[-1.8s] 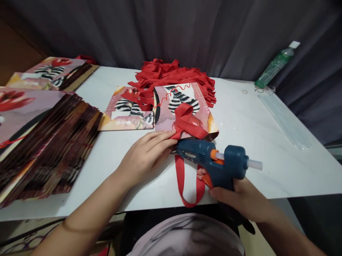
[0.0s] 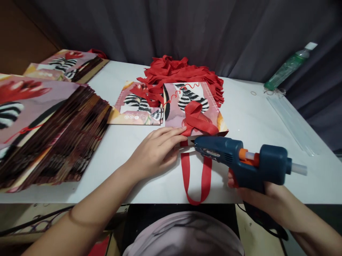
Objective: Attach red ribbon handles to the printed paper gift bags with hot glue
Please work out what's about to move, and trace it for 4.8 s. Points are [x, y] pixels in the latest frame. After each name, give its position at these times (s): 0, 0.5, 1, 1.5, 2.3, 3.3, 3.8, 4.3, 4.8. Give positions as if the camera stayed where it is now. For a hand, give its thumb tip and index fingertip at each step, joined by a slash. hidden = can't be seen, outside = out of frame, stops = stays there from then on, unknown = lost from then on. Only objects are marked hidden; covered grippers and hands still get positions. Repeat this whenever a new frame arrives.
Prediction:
blue hot glue gun: [246, 165] [227, 158] [246, 161] [233, 159] [217, 152] [216, 153] [216, 154] [221, 151] [218, 153]
right hand: [235, 186]/[229, 181] [224, 176]/[220, 171] [237, 172]/[225, 163] [238, 163]/[219, 188] [220, 147]/[204, 169] unknown

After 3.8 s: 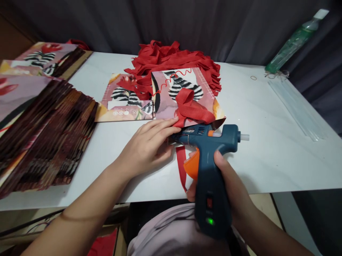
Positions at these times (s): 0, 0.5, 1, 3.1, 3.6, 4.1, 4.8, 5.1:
blue hot glue gun: [211, 148] [216, 144] [213, 147] [219, 141] hidden hidden [217, 150] [252, 157]
right hand: [214, 146]/[195, 175] [216, 143]/[205, 169] [215, 144]/[198, 171] [220, 139]/[202, 164] unknown

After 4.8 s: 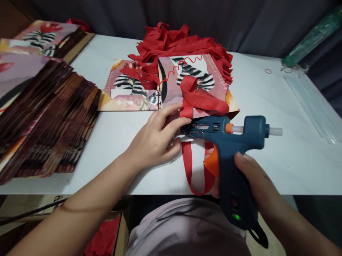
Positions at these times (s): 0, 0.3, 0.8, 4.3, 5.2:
blue hot glue gun: [229, 146] [269, 154] [258, 146] [231, 156] [320, 138]
printed paper gift bag with red handles: [193, 91] [194, 90] [190, 91] [187, 92] [186, 93]
left hand: [179, 138]/[193, 123] [176, 138]/[189, 123] [173, 138]/[186, 123] [175, 140]/[187, 126] [173, 141]/[185, 127]
right hand: [232, 151]/[216, 178] [277, 160]/[250, 189] [264, 154]/[241, 187] [237, 164]/[215, 157] unknown

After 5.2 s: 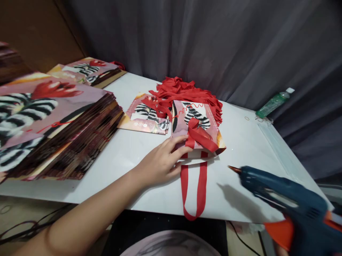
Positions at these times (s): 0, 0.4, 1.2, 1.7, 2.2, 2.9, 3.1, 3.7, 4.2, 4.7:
blue hot glue gun: [281, 174] [297, 172] [279, 161] stops

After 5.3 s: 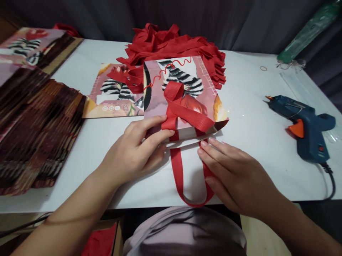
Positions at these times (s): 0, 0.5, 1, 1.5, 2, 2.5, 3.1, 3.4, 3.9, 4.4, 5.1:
left hand: [162, 146]/[175, 133] [168, 144]/[176, 133] [170, 131]/[178, 114] [181, 165]/[180, 150] [168, 153]/[163, 133] [170, 154]/[164, 135] [170, 153]/[165, 135] [172, 153]/[164, 135] [173, 150]/[162, 135] [173, 152]/[165, 133] [174, 151]/[165, 134]
right hand: [208, 179]/[198, 154] [203, 169]/[196, 145] [184, 148]/[193, 141] [182, 142]/[178, 130] [173, 141]/[169, 132] [171, 138]/[164, 129] [170, 138]/[160, 127] [169, 138]/[160, 127] [174, 138]/[167, 129] [176, 142]/[172, 133] [175, 140]/[169, 131]

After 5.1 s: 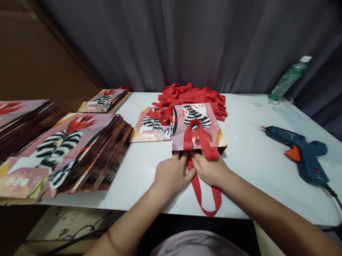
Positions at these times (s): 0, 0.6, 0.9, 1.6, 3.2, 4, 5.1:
left hand: [193, 166]/[186, 153] [193, 163]/[188, 153] [193, 175]/[194, 171] [187, 162]/[181, 161] [181, 169]/[175, 161] [183, 165]/[183, 152] [185, 160]/[181, 164]
right hand: [194, 157]/[189, 150] [194, 156]/[190, 152] [198, 157]/[195, 154] unknown

